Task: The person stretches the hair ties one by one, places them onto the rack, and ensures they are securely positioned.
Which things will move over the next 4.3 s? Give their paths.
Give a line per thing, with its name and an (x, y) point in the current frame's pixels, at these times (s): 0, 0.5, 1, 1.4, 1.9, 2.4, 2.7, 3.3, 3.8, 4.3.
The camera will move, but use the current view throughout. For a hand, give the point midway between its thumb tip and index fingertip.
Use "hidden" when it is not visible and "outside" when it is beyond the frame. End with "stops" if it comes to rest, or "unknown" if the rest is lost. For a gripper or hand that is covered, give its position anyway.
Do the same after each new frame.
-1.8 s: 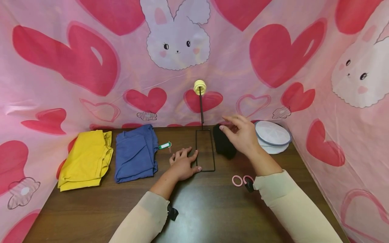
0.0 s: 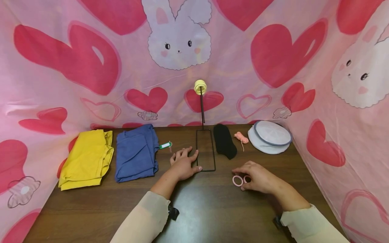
pink hair tie: (238, 180) (236, 179) (229, 172) (224, 166) (215, 159) (207, 149) (204, 142) (204, 128) (204, 122) (205, 113)
right hand: (237, 182) (234, 178) (228, 173) (224, 168) (216, 160) (208, 151) (205, 143) (207, 130) (207, 123) (208, 115)

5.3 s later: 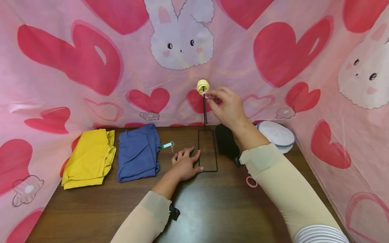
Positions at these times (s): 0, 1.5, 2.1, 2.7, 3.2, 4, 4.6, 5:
pink hair tie: (252, 182) (252, 182) (252, 182) (252, 182) (252, 182) (252, 182) (247, 177) (242, 175)
right hand: (207, 96) (224, 121) (233, 142) (242, 161) (247, 176) (251, 182) (246, 179) (241, 176)

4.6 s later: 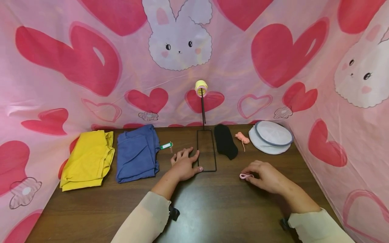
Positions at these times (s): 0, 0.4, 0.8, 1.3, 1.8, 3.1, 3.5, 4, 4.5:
pink hair tie: (245, 176) (240, 173) (234, 165) (225, 154) (218, 145) (206, 121) (205, 115) (204, 103) (202, 93)
right hand: (245, 178) (240, 175) (235, 168) (227, 157) (220, 148) (208, 124) (208, 117) (206, 105) (204, 94)

